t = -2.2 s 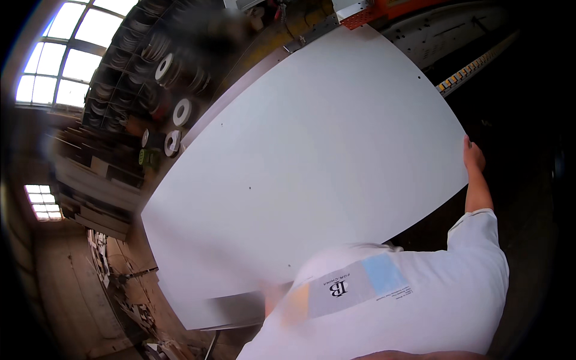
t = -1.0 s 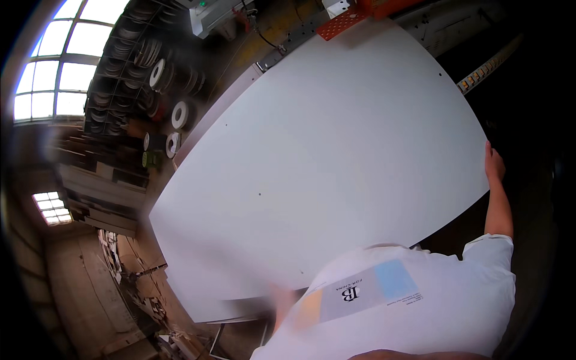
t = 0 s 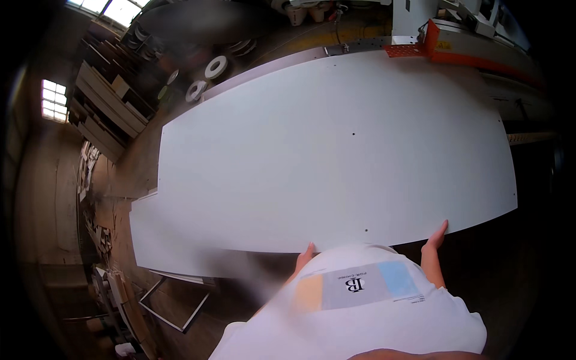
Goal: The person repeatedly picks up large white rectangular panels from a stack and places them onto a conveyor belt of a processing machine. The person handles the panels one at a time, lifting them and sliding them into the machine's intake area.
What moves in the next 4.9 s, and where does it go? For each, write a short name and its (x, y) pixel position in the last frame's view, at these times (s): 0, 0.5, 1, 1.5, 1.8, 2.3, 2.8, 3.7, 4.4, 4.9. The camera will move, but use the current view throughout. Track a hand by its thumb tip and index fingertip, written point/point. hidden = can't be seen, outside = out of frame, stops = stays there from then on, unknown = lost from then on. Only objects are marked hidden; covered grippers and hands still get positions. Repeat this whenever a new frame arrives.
large white panel with mid-face drill holes: (347, 144) (276, 164) (269, 153) (320, 128) (345, 148) (342, 179) (328, 185) (411, 169) (470, 173) (487, 178)
left hand: (311, 245)/(314, 252) (251, 233)/(259, 234) (243, 235)/(253, 233) (264, 233)/(277, 230) (286, 237)/(298, 239) (279, 254)/(278, 252) (254, 258)/(253, 258) (270, 246)/(271, 245) (305, 247)/(304, 247) (286, 261)/(286, 261)
right hand: (447, 220)/(439, 221) (388, 221)/(380, 220) (357, 227)/(350, 231) (382, 224)/(376, 229) (400, 224)/(390, 227) (371, 234)/(361, 233) (323, 236)/(320, 237) (362, 240)/(357, 241) (420, 240)/(409, 234) (397, 237)/(388, 240)

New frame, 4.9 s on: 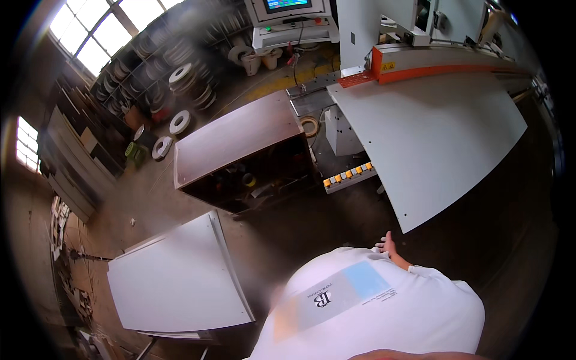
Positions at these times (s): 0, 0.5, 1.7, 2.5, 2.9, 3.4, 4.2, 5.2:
large white panel with end drill holes: (173, 279) (173, 279) (173, 279) (176, 294) (171, 295) (164, 296) (157, 272) (208, 224)
left hand: (287, 288)/(287, 289) (270, 295)/(271, 295) (263, 297)/(267, 296) (254, 319)/(267, 317) (250, 322)/(264, 318) (235, 335)/(251, 332) (205, 325)/(211, 317) (198, 296)/(206, 293)
right hand: (387, 232)/(380, 239) (338, 248)/(343, 248) (251, 211)/(253, 210) (241, 247)/(245, 245) (243, 251)/(247, 248) (218, 278)/(226, 280) (179, 258)/(183, 259) (297, 125)/(301, 134)

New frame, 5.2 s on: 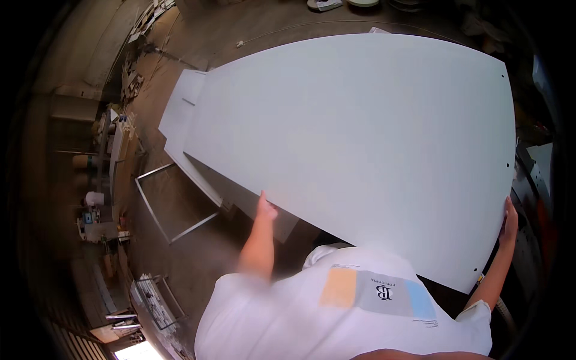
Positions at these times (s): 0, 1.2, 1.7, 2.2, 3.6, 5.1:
large white panel with end drill holes: (347, 144) (383, 154) (395, 176) (423, 203) (449, 209) (457, 219)
left hand: (262, 190)/(272, 190) (258, 185)/(262, 181) (259, 216)/(252, 196) (288, 222)/(282, 207) (324, 232)/(330, 224) (341, 230)/(345, 232)
right hand: (507, 196)/(498, 198) (470, 268)/(461, 278) (451, 305)/(442, 311) (465, 321)/(458, 324) (473, 321)/(465, 323) (435, 296)/(427, 288)

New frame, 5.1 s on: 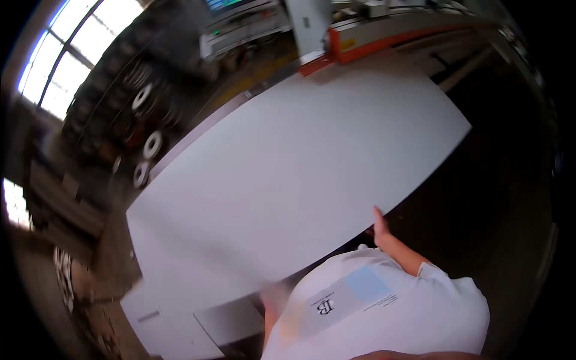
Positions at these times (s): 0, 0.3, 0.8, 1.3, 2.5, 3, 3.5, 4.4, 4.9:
large white panel with end drill holes: (306, 171) (325, 154) (330, 151) (348, 137) (290, 177) (311, 145) (336, 134) (349, 149) (349, 149)
left hand: (261, 281)/(272, 278) (247, 259)/(255, 258) (261, 237)/(268, 239) (276, 232)/(283, 236) (247, 278)/(253, 283) (275, 268)/(279, 271) (298, 249)/(301, 249) (272, 318)/(277, 318) (282, 305)/(286, 305)
right hand: (374, 207)/(366, 214) (327, 234)/(326, 241) (327, 232)/(324, 241) (355, 221)/(350, 232) (321, 237)/(316, 244) (347, 222)/(343, 230) (368, 202)/(360, 209) (315, 211)/(318, 216) (274, 230)/(283, 229)

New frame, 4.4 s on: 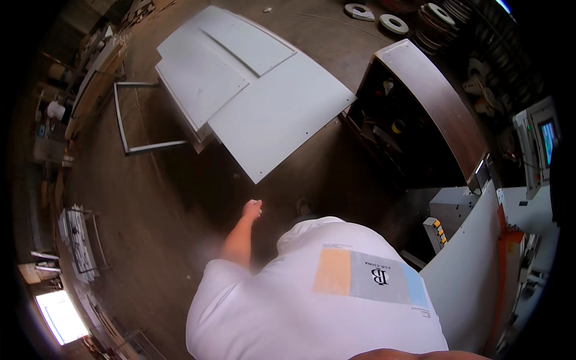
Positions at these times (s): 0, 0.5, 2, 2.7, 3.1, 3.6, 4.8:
smaller white grooved panel with label: (198, 76) (198, 76) (202, 95) (209, 98) (212, 82) (223, 73) (357, 99)
left hand: (261, 201)/(261, 206) (281, 210)/(280, 214) (209, 130)/(201, 138) (196, 129)/(203, 133) (201, 123)/(209, 125) (246, 135)/(257, 136) (254, 143)/(264, 149)
right hand: (413, 247)/(402, 246) (386, 198)/(382, 206) (354, 189)/(362, 198) (354, 199)/(362, 208) (350, 192)/(356, 196) (286, 117)/(286, 124) (421, 199)/(415, 208)

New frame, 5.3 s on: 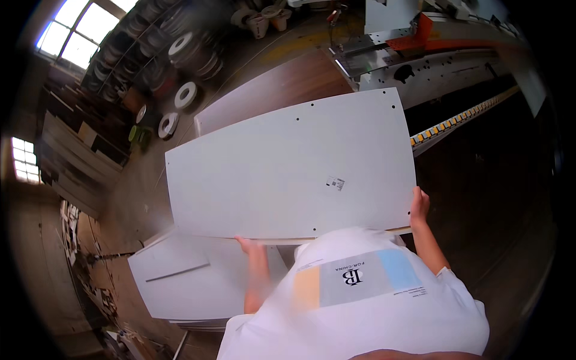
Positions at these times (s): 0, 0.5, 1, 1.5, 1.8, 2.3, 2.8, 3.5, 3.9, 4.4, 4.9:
smaller white grooved panel with label: (292, 175) (334, 129) (342, 124) (337, 128) (335, 130) (331, 136) (325, 136) (313, 147) (316, 146) (319, 146) (357, 130)
left hand: (234, 235)/(245, 227) (266, 190)/(277, 188) (278, 183)/(295, 187) (229, 194)/(239, 195) (245, 210)/(257, 214) (243, 217)/(255, 218) (242, 213)/(255, 215) (260, 213)/(270, 222) (251, 247)/(256, 251) (253, 306)/(258, 309) (258, 298)/(263, 299)
right hand: (417, 188)/(415, 199) (436, 145)/(435, 153) (404, 163)/(402, 173) (402, 166)/(399, 179) (407, 164)/(406, 176) (394, 171)/(396, 183) (397, 167)/(397, 180) (388, 167)/(387, 180) (314, 194)/(317, 202) (283, 198)/(284, 205) (326, 178)/(326, 185)

